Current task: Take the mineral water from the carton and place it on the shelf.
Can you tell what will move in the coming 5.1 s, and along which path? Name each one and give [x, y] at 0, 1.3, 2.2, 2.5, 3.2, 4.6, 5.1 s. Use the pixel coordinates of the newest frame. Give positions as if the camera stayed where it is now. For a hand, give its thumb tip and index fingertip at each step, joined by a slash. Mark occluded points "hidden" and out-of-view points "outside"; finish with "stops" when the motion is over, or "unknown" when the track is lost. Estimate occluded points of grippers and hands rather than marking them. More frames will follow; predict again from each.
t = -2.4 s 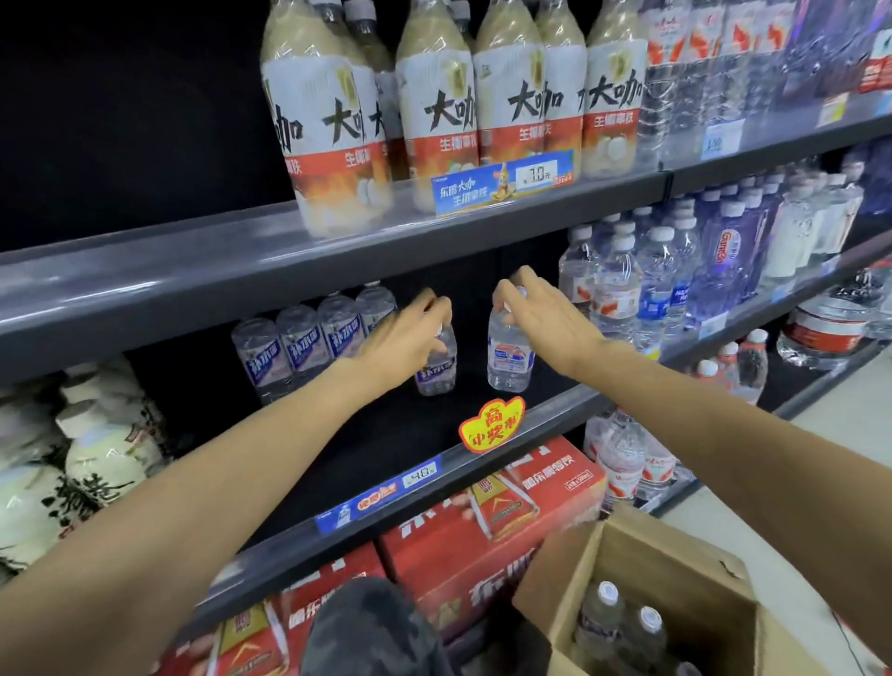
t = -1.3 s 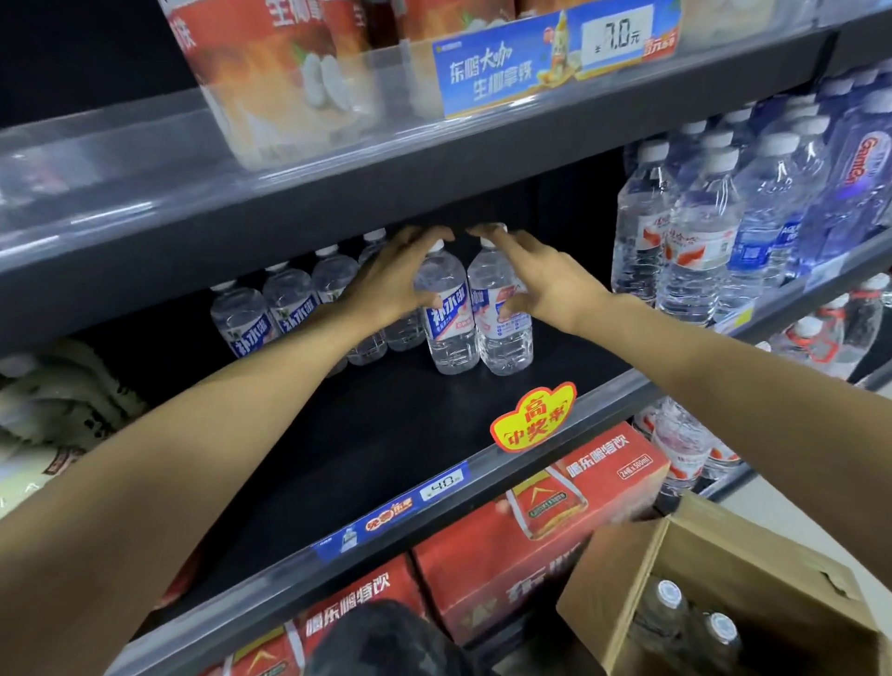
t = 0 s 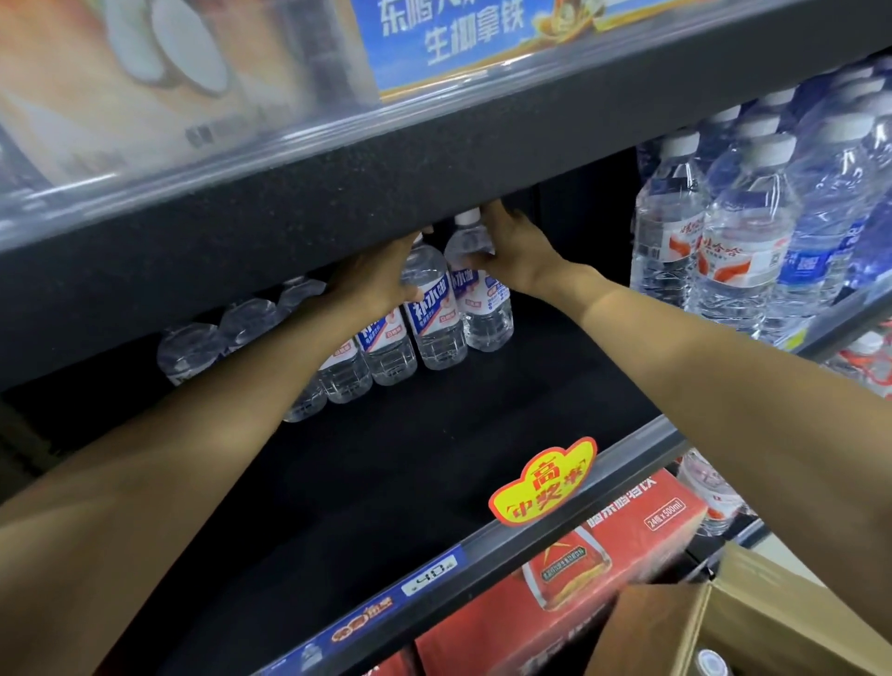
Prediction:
clear water bottle with blue label: [432, 307] [434, 313] [417, 291] stops
left hand: [423, 295]/[425, 226] [419, 300]/[443, 251] [839, 609]/[890, 561] outside outside/[732, 660] outside/[761, 675] outside/[785, 634]
right hand: [464, 260]/[472, 204] [524, 305]/[503, 238] outside outside outside/[760, 672] outside outside

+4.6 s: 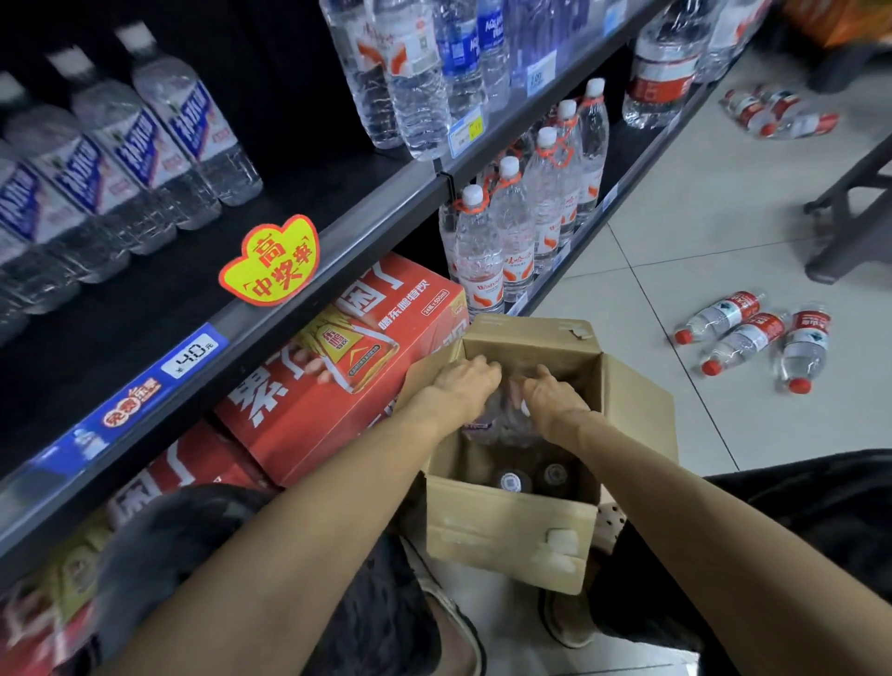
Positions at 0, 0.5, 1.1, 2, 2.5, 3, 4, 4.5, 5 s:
clear water bottle with blue label: [482, 415] [470, 393] [254, 148] outside outside outside outside outside outside
clear water bottle with blue label: [520, 415] [543, 382] [440, 109] [159, 180] [122, 239] [116, 245] [13, 266] [3, 268] [24, 283]
left hand: [470, 390]/[487, 369] [442, 356]/[462, 315] [211, 70]/[209, 21] outside outside outside outside outside outside
right hand: [525, 404]/[518, 387] [534, 348]/[521, 324] outside [176, 115]/[128, 67] [15, 145]/[30, 101] [83, 232]/outside outside outside [14, 245]/outside

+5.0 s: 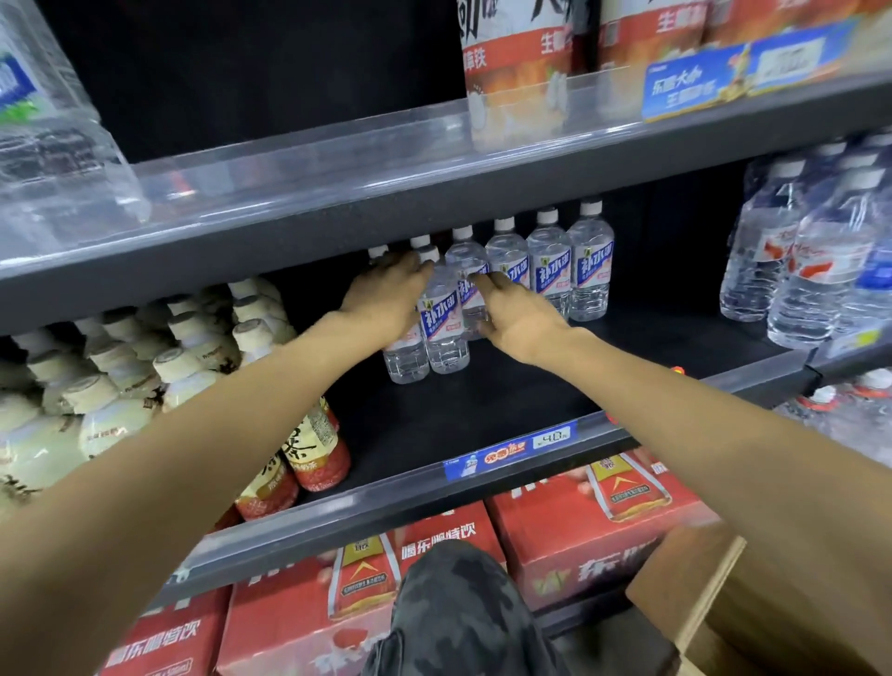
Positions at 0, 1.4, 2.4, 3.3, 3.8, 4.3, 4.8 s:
clear water bottle with blue label: [404, 342] [402, 319] stops
clear water bottle with blue label: hidden outside hidden outside [840, 645] outside [790, 335]
left hand: [413, 310]/[428, 261] [831, 640]/[858, 604] outside [767, 673]/[783, 654] [827, 602]/[845, 577] outside [788, 280]/[789, 248]
right hand: [486, 320]/[475, 273] outside outside outside outside outside [872, 261]/[887, 247]

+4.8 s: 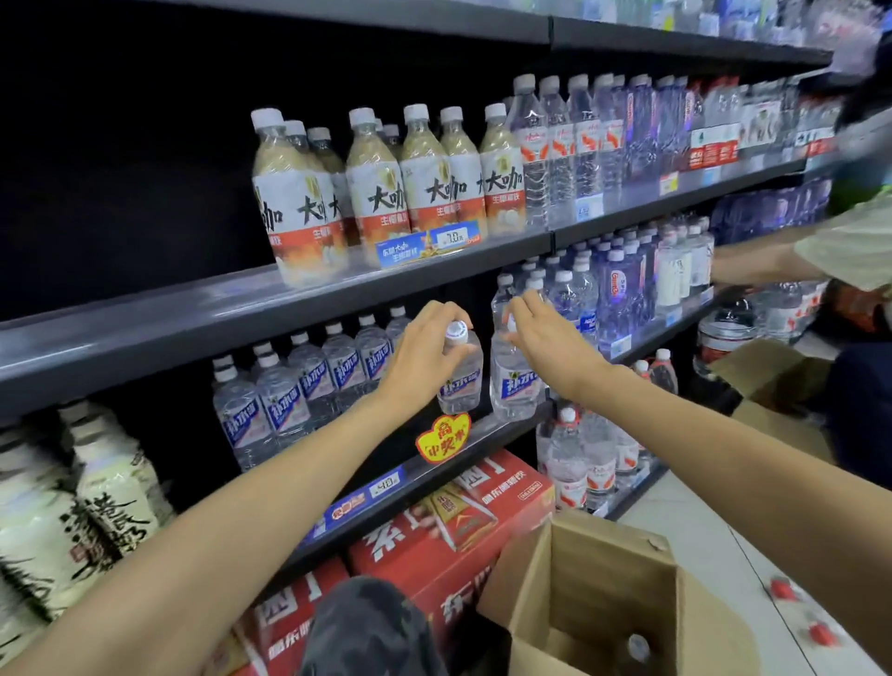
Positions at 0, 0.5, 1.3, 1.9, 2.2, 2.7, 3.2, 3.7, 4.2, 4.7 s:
clear water bottle with blue label: [460, 372] [391, 397] [359, 398] [348, 394] [336, 395] [329, 396] [329, 395] stops
clear water bottle with blue label: [514, 374] [462, 376] [397, 387] [388, 387] [372, 386] [364, 385] stops
left hand: [473, 345]/[467, 329] [405, 373]/[398, 362] [361, 354]/[355, 347] [349, 350]/[344, 343] [337, 349]/[327, 340] [329, 350]/[320, 344] [328, 354]/[321, 346] [376, 378]/[382, 360] [531, 435]/[535, 416] [591, 568]/[596, 545]
right hand: [506, 331]/[512, 323] [462, 352]/[452, 340] [387, 348]/[381, 330] [383, 380]/[369, 328] [365, 377]/[355, 329] [356, 375]/[346, 328] [361, 374]/[349, 320] [432, 385]/[431, 356] [583, 465]/[579, 435] [625, 579]/[613, 542]

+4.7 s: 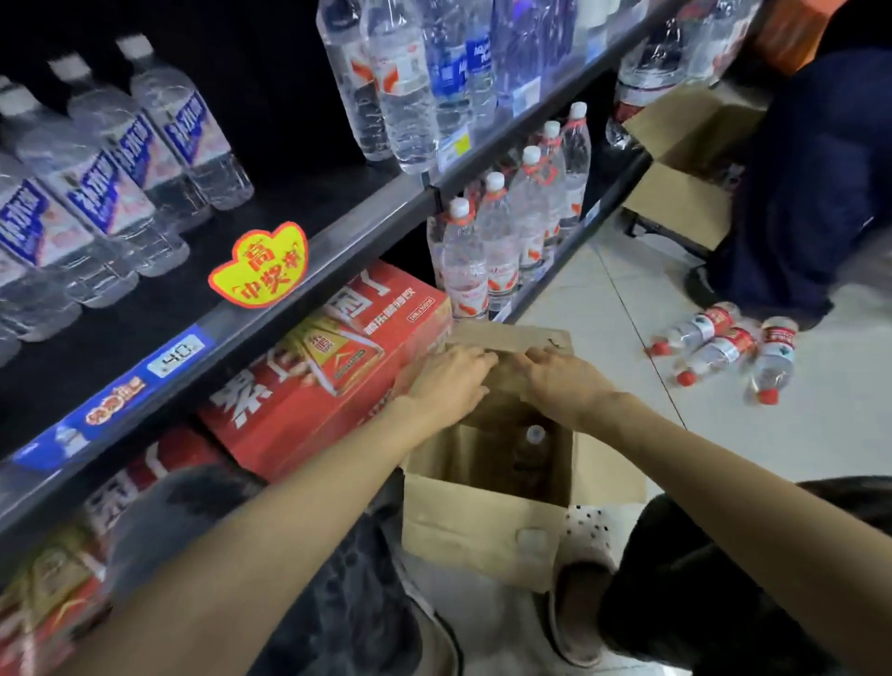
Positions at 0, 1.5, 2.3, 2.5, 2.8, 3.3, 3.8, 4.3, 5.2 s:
clear water bottle with blue label: [531, 454] [508, 418] [478, 302] [436, 232] [331, 100] [238, 102] [201, 153] [175, 152] [155, 159]
left hand: [488, 386]/[493, 359] [480, 447]/[481, 403] [485, 325]/[459, 280] [454, 259]/[418, 207] [366, 141]/[315, 79] [272, 136]/[215, 74] [224, 170]/[177, 145] [188, 158]/[113, 108] [135, 142]/[81, 48]
right hand: [524, 389]/[512, 353] [518, 408]/[507, 391] [477, 252]/[478, 204] [483, 191]/[480, 156] [476, 160]/[473, 130] [370, 150]/[360, 121] [275, 173]/[256, 122] [240, 192]/[217, 142] [216, 197]/[201, 175]

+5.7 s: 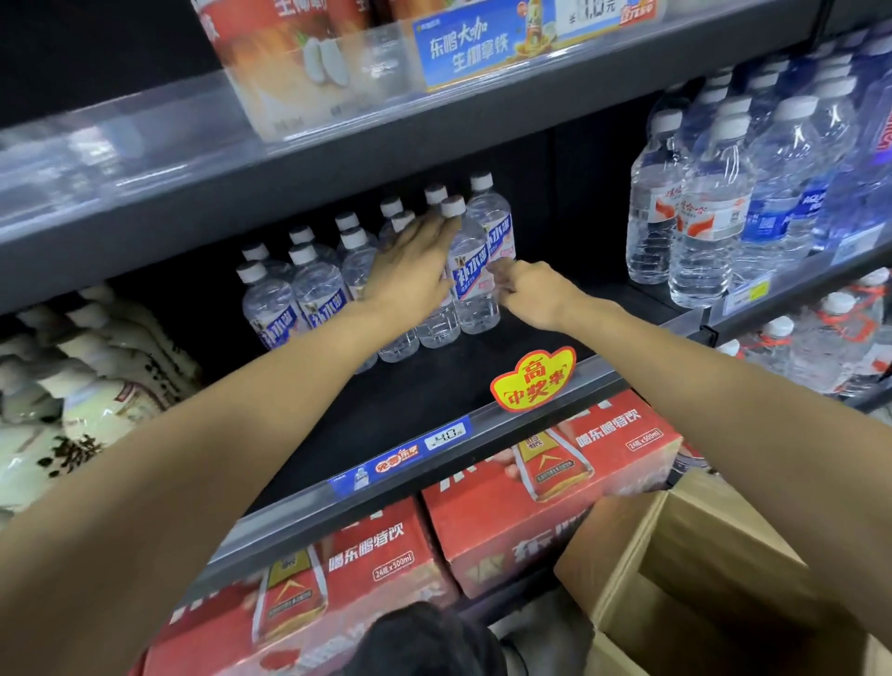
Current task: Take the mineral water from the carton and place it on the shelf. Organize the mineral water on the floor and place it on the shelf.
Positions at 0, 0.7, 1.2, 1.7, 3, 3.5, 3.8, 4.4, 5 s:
clear water bottle with blue label: [470, 269] [453, 284] [453, 284] hidden hidden hidden hidden hidden hidden
left hand: [446, 276]/[451, 215] [290, 469]/[297, 431] outside outside outside outside outside outside outside
right hand: [500, 291]/[489, 267] [330, 444]/[338, 423] outside/[198, 663] outside outside outside outside outside outside

